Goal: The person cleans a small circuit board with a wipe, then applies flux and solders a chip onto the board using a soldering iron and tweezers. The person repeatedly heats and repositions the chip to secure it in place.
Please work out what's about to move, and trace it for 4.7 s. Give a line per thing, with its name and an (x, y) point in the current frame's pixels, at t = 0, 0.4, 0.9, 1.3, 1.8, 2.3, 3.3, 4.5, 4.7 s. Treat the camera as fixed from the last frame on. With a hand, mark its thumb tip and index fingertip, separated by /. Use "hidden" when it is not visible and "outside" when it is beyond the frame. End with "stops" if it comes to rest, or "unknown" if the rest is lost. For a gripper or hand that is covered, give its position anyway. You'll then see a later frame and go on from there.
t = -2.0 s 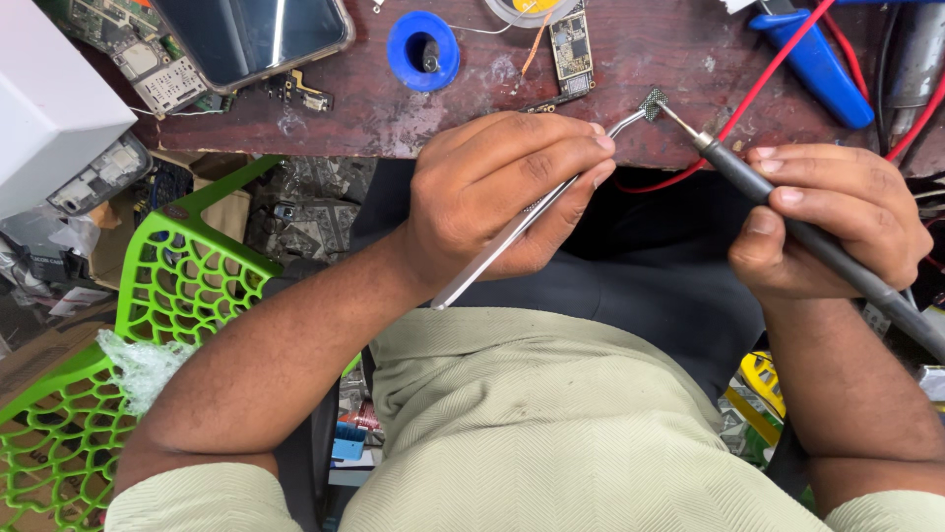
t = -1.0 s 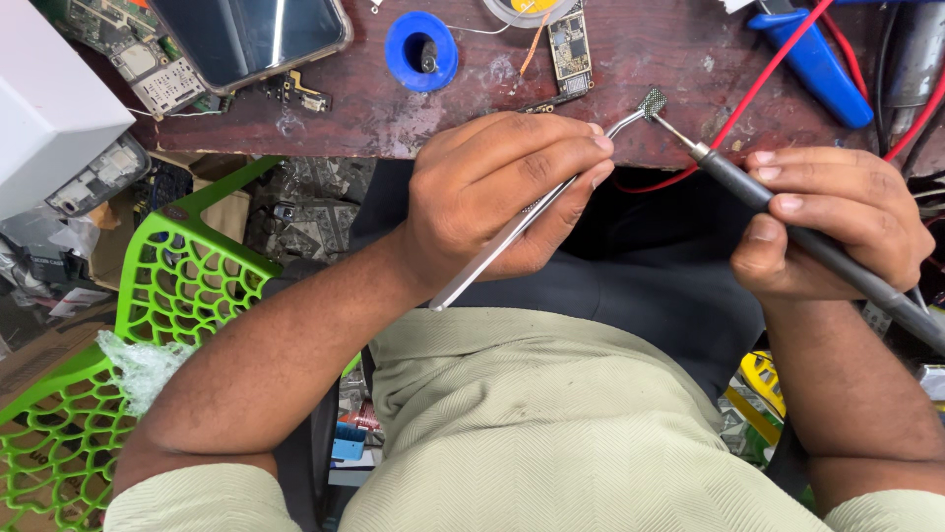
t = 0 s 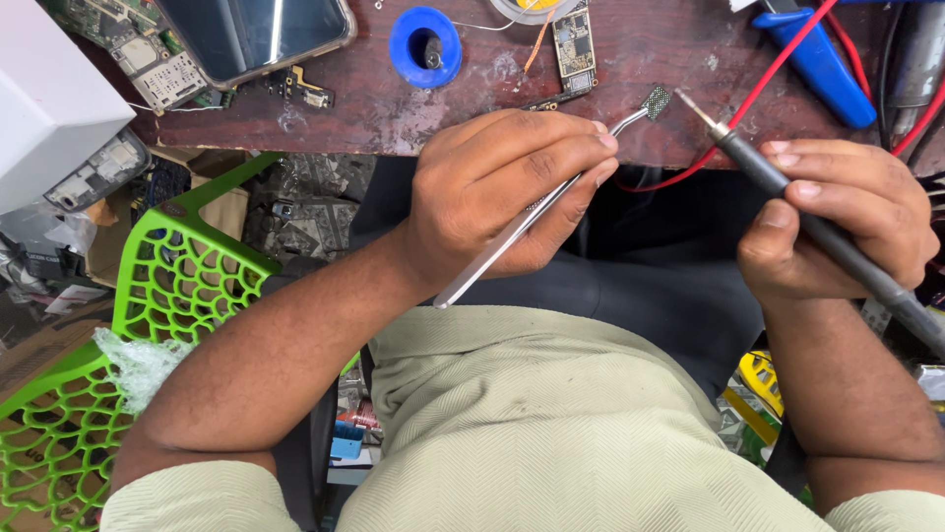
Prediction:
right hand: (771, 191)/(804, 181) (769, 193)/(803, 181) (755, 195)/(795, 179) (749, 193)/(788, 174) (748, 196)/(787, 176) (745, 190)/(779, 178) (746, 192)/(789, 174) (765, 191)/(801, 183) (765, 196)/(804, 188)

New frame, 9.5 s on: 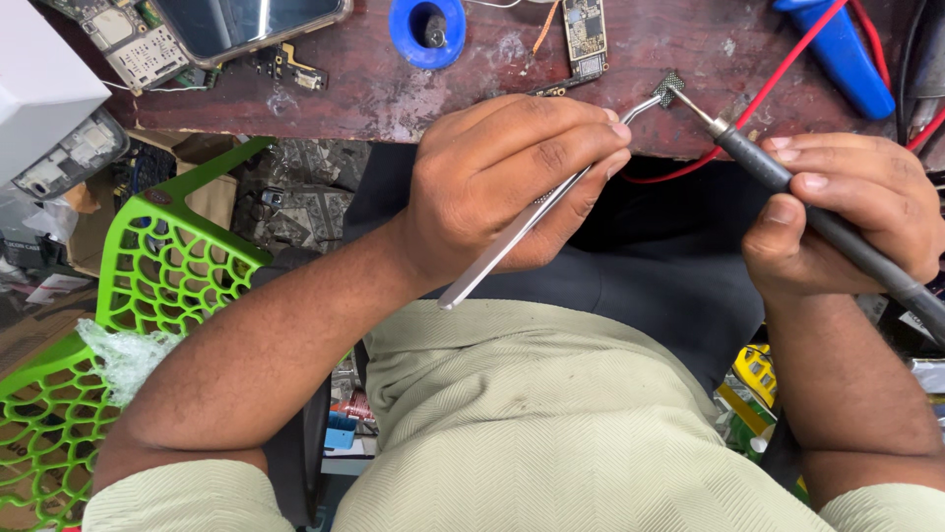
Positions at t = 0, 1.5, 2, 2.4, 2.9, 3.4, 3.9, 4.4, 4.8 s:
right hand: (770, 184)/(809, 175) (779, 185)/(822, 172) (780, 187)/(823, 177) (780, 193)/(825, 182) (788, 189)/(831, 180) (782, 193)/(823, 184) (776, 198)/(820, 186) stops

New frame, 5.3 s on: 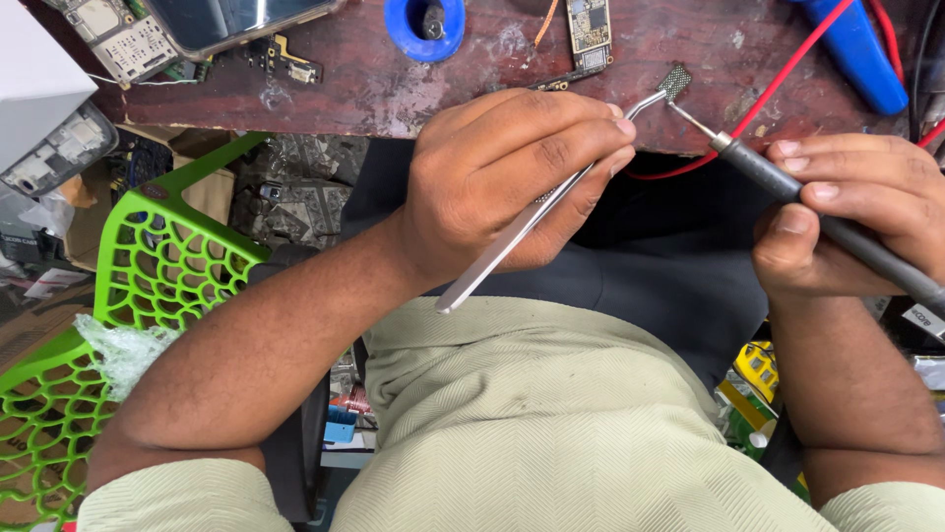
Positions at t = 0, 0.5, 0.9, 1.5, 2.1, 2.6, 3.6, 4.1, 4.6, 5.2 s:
curved metal tweezers: (551, 201) (552, 201) (552, 201) (536, 205) (539, 200) (475, 140) (476, 151) (491, 175) stops
soldering iron: (820, 219) (818, 219) (818, 219) (849, 232) (888, 215) (889, 212) (876, 210) (884, 182) (825, 143) (810, 131)
small dark chip: (675, 81) (674, 82) (674, 82) (657, 72) stops
narrow phone circuit board: (589, 27) (589, 27) (589, 27) (589, 27) (589, 27) (585, 15) (606, 56) (614, 14) stops
right hand: (781, 202)/(823, 189) (782, 200)/(824, 194) (786, 199)/(824, 194) (809, 211)/(839, 190) (867, 193)/(890, 168) (868, 187)/(879, 163) (855, 189)/(866, 169) (849, 156)/(876, 143) (763, 100)/(793, 87) (759, 99)/(803, 88)

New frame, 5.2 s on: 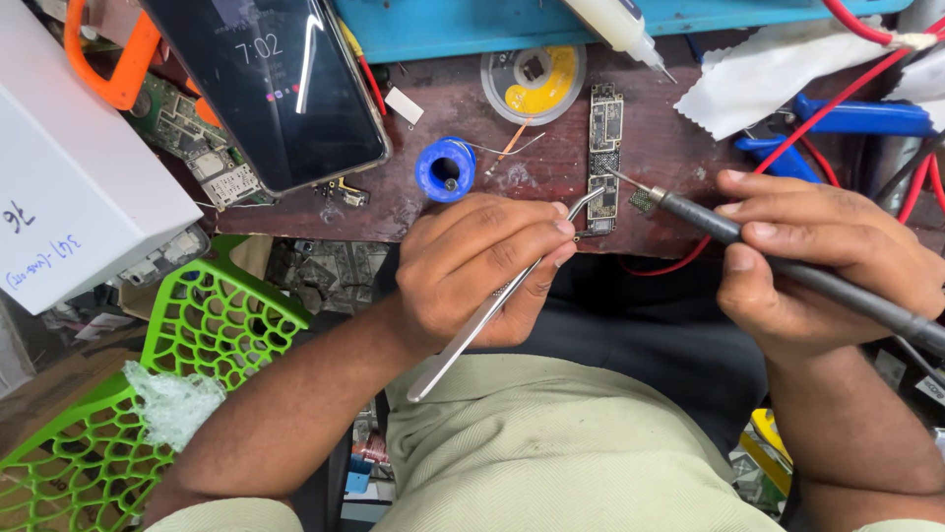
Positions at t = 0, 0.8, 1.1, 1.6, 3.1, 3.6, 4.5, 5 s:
curved metal tweezers: (502, 296) (501, 299) (503, 298) (502, 300) (503, 298) (502, 300) (484, 270) (471, 311)
soldering iron: (775, 257) (761, 261) (760, 262) (758, 257) (758, 255) (783, 260) (854, 127) outside
flux syringe: (613, 21) (613, 21) (613, 21) (613, 21) (613, 21) (613, 21) (613, 21) outside
left hand: (572, 241)/(563, 226) (575, 243)/(566, 228) (574, 243)/(565, 229) (574, 243)/(565, 228) (574, 245)/(564, 227) (574, 247)/(565, 228) (549, 238)/(542, 223) (546, 271)/(542, 270)
right hand: (731, 226)/(766, 221) (715, 230)/(747, 228) (717, 233)/(748, 227) (721, 229)/(749, 222) (720, 227)/(750, 223) (759, 248)/(801, 235) (615, 115)/(739, 166) outside

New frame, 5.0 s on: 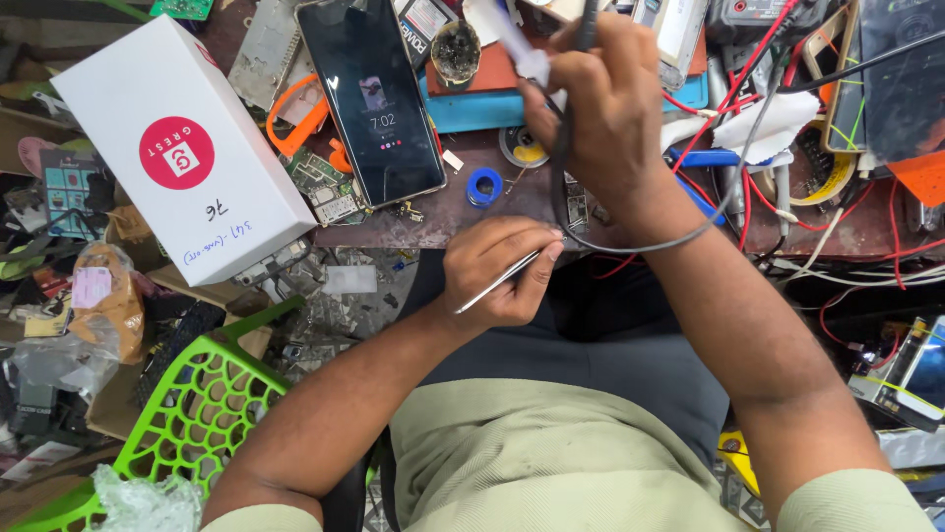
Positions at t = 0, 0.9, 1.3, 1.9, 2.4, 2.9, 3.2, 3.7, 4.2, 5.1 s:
curved metal tweezers: (506, 275) (527, 278) (531, 269) stops
soldering iron: (586, 37) (821, 111) (761, 122) (752, 131) (762, 134) (764, 139) (774, 138) hidden hidden (758, 212)
flux syringe: (529, 59) (768, 177) (716, 197) (703, 201) (708, 203) (709, 209) (715, 209) (670, 62) hidden hidden
left hand: (554, 240)/(552, 236) (569, 252)/(564, 245) (567, 241)/(561, 232) (566, 241)/(562, 232) stops
right hand: (525, 84)/(560, 71) (927, 215)/(786, 188) (865, 219)/(756, 205) (857, 208)/(756, 192) (852, 213)/(760, 204) (839, 223)/(759, 205) (858, 243)/(766, 208) (813, 55)/(768, 37) (818, 44)/(802, 20) (766, 213)/(741, 201)

